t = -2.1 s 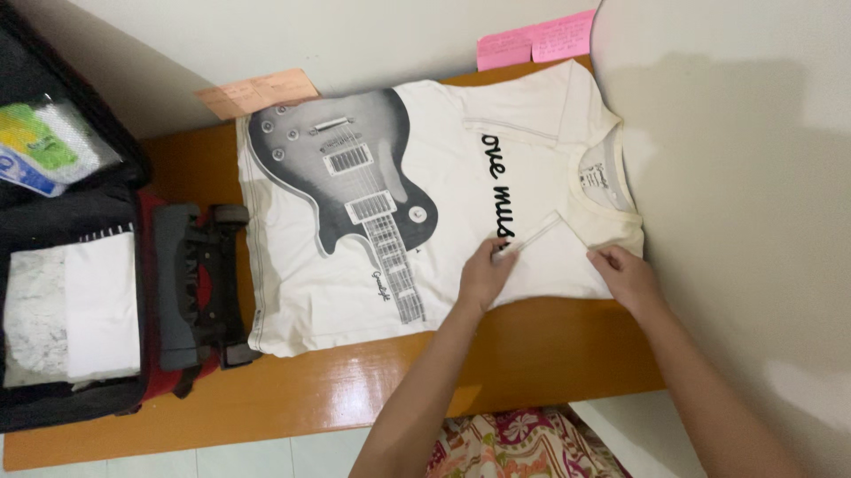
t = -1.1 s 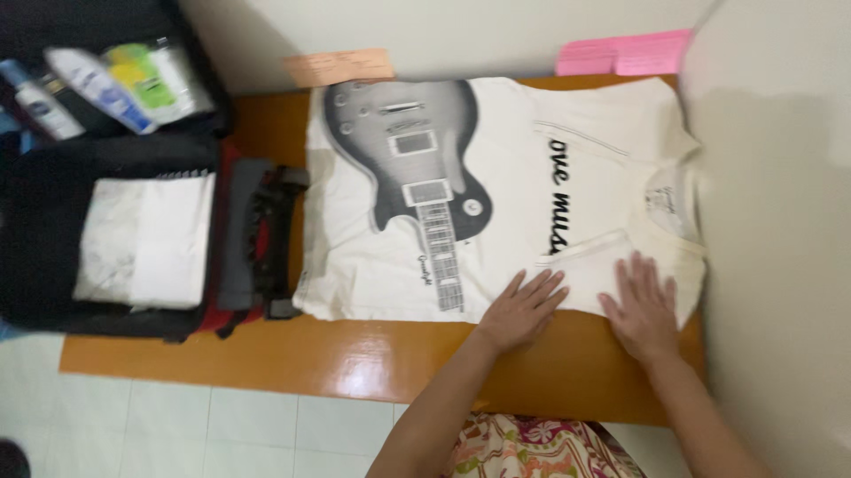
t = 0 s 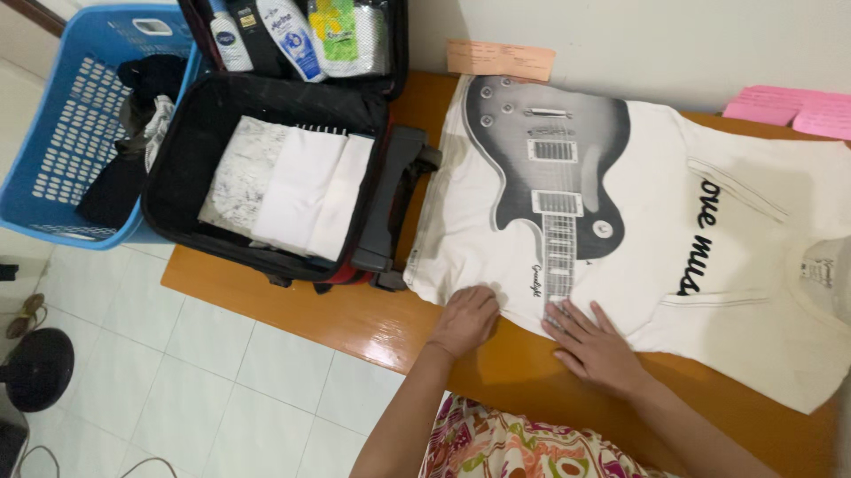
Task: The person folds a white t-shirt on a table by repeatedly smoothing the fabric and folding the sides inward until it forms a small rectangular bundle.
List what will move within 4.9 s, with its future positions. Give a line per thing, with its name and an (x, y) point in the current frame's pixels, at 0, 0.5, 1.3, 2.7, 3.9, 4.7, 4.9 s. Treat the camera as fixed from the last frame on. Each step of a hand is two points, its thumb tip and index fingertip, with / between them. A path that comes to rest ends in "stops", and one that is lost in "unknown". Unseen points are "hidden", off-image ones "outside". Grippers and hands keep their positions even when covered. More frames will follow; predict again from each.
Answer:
white t-shirt with guitar print: (628, 226) (631, 218) (641, 212) (674, 233) (658, 250) (651, 239) (648, 236)
left hand: (493, 313)/(496, 304) (449, 275)/(455, 259) (441, 247)/(432, 243) (547, 323)/(564, 299) (692, 286)/(701, 256) (709, 142)/(718, 110) (723, 136)/(734, 104)
right hand: (556, 353)/(545, 320) (479, 313)/(471, 282) (477, 294)/(473, 290) (724, 362)/(726, 327) (746, 280)/(749, 262) (825, 155)/(820, 125) (834, 147)/(825, 134)

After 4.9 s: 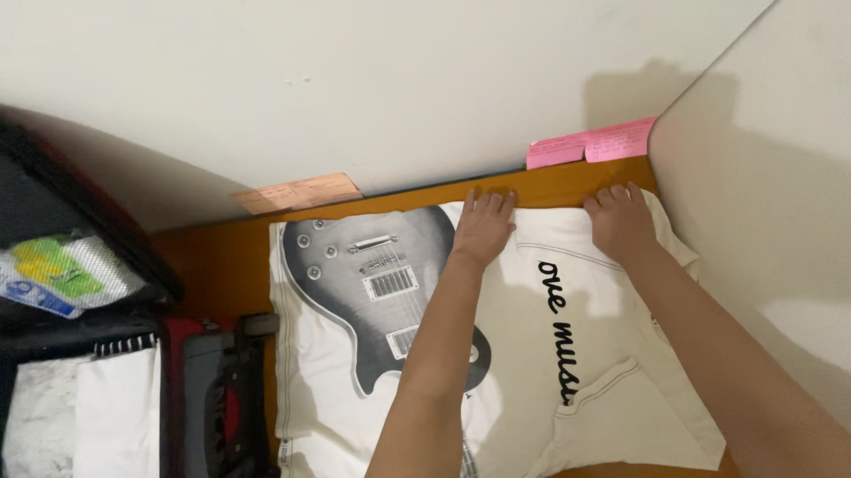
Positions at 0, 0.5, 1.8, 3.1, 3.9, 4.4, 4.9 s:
white t-shirt with guitar print: (489, 339) (502, 360) (493, 379) (487, 386) (480, 385) (465, 399) (479, 397)
left hand: (513, 227)/(510, 195) (512, 281)/(513, 277) (510, 351)/(521, 343) (392, 327)/(398, 304) (321, 264)/(323, 255) (304, 364)/(301, 349) (300, 375)/(297, 356)
right hand: (599, 213)/(589, 201) (645, 261)/(636, 250) (673, 324)/(672, 312) (437, 350)/(431, 328) (401, 309)/(397, 298) (400, 344)/(393, 333) (449, 330)/(446, 322)

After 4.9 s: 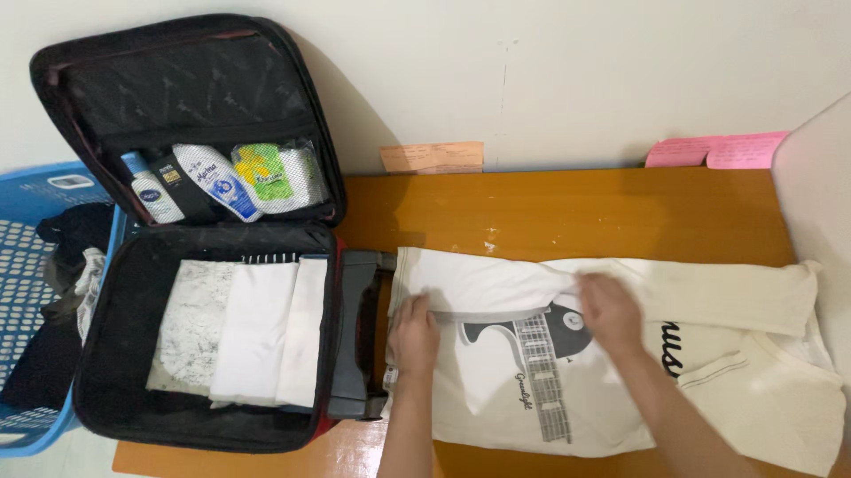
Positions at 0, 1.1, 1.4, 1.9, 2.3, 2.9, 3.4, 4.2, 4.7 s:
white t-shirt with guitar print: (609, 352) (610, 335) (611, 333) (612, 333) (612, 333) (588, 330) (585, 325) (606, 332) (601, 335)
left hand: (426, 314)/(425, 296) (507, 259)/(510, 240) (561, 293)/(555, 253) (540, 286)/(540, 271) (536, 288)/(529, 255) (425, 277)/(422, 253) (407, 250)/(398, 240) (406, 241)/(406, 226) (578, 269)/(564, 235)
right hand: (582, 288)/(579, 281) (609, 258)/(610, 247) (592, 298)/(597, 285) (609, 277)/(614, 278) (604, 243)/(604, 240) (485, 297)/(480, 263) (447, 296)/(445, 255) (530, 287)/(525, 264) (649, 250)/(651, 247)

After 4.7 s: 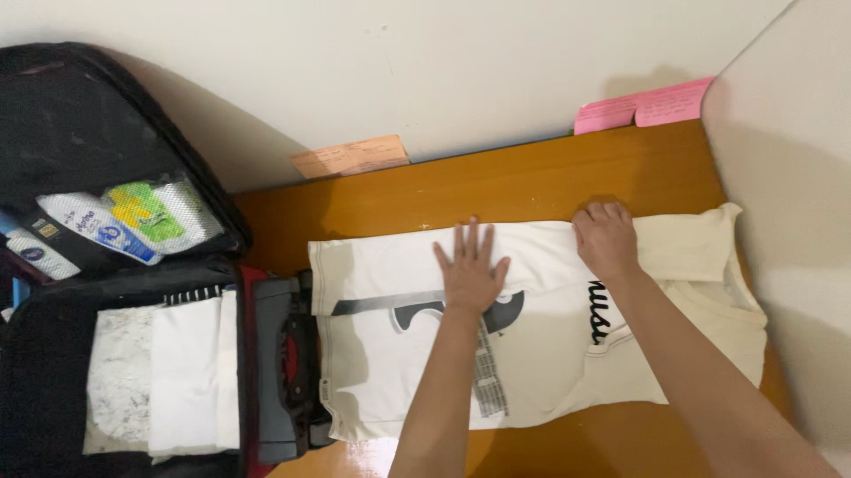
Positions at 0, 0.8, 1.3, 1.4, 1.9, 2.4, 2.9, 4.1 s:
left hand: (506, 256)/(489, 222) (568, 269)/(548, 231) (601, 269)/(583, 231) (617, 269)/(600, 231) (641, 305)/(640, 266) (607, 422)/(611, 385) (603, 415)/(609, 390) (603, 314)/(588, 307)
right hand: (576, 225)/(578, 221) (710, 212)/(713, 201) (718, 263)/(729, 229) (715, 269)/(721, 235) (691, 286)/(681, 257) (708, 384)/(712, 356) (728, 422)/(711, 392) (721, 305)/(733, 309)

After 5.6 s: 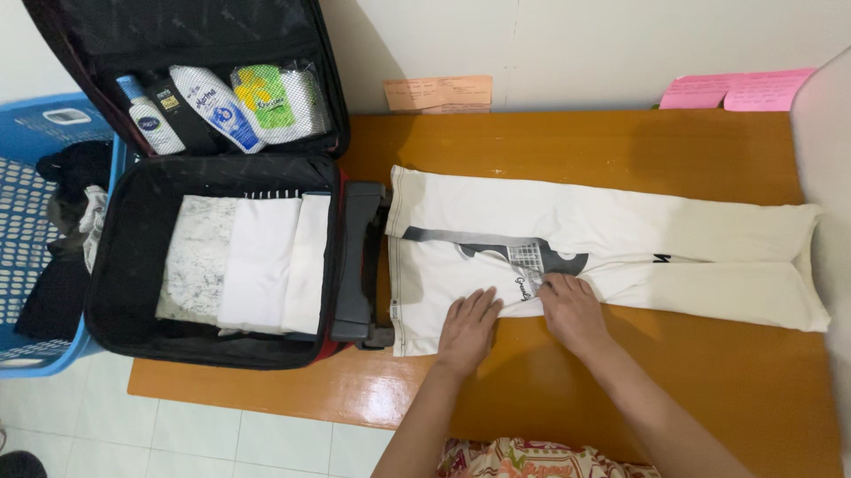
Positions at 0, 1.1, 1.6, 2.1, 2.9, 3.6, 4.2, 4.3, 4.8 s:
left hand: (491, 325)/(499, 301) (410, 271)/(405, 266) (401, 249)/(382, 250) (388, 257)/(385, 218) (458, 263)/(443, 234) (545, 274)/(538, 238) (605, 312)/(606, 273) (606, 312)/(608, 277) (685, 282)/(685, 265)
right hand: (545, 299)/(542, 294) (529, 242)/(531, 243) (527, 236)/(530, 236) (490, 248)/(489, 234) (568, 279)/(565, 254) (609, 253)/(609, 253) (791, 314)/(806, 305) (795, 315)/(820, 303) (786, 280)/(778, 266)

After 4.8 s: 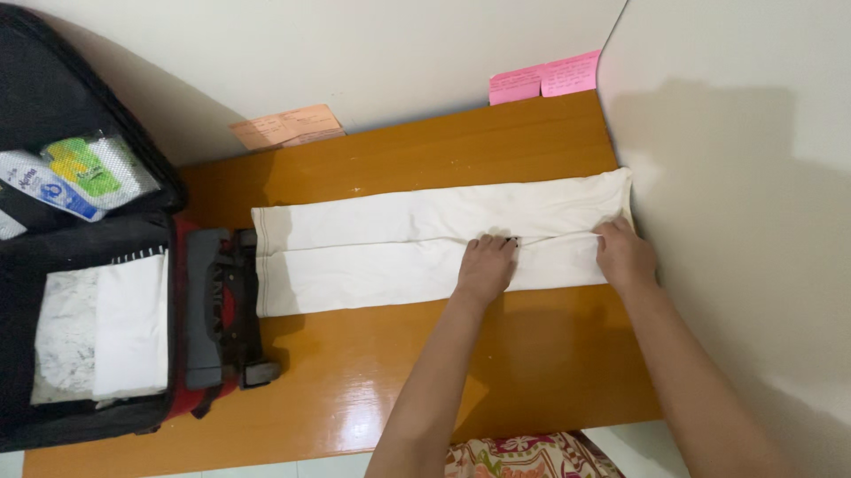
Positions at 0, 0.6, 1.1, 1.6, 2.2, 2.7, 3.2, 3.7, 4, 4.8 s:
white t-shirt with guitar print: (448, 243) (449, 243) (445, 243) (448, 242) (446, 252) (444, 238) (428, 235) (430, 240) (418, 241) (437, 237)
left hand: (513, 258)/(513, 242) (540, 284)/(537, 249) (573, 296)/(580, 262) (532, 284)/(532, 255) (432, 276)/(410, 250) (365, 243)/(365, 242) (339, 256)/(336, 243) (290, 248)/(291, 249) (287, 254)/(281, 238) (272, 260)/(249, 251)
right hand: (600, 238)/(594, 227) (569, 281)/(590, 250) (644, 287)/(652, 281) (651, 271)/(660, 267) (522, 267)/(543, 237) (431, 269)/(436, 234) (365, 278)/(368, 244) (330, 288)/(331, 254) (397, 266)/(402, 239) (522, 241)/(529, 215)

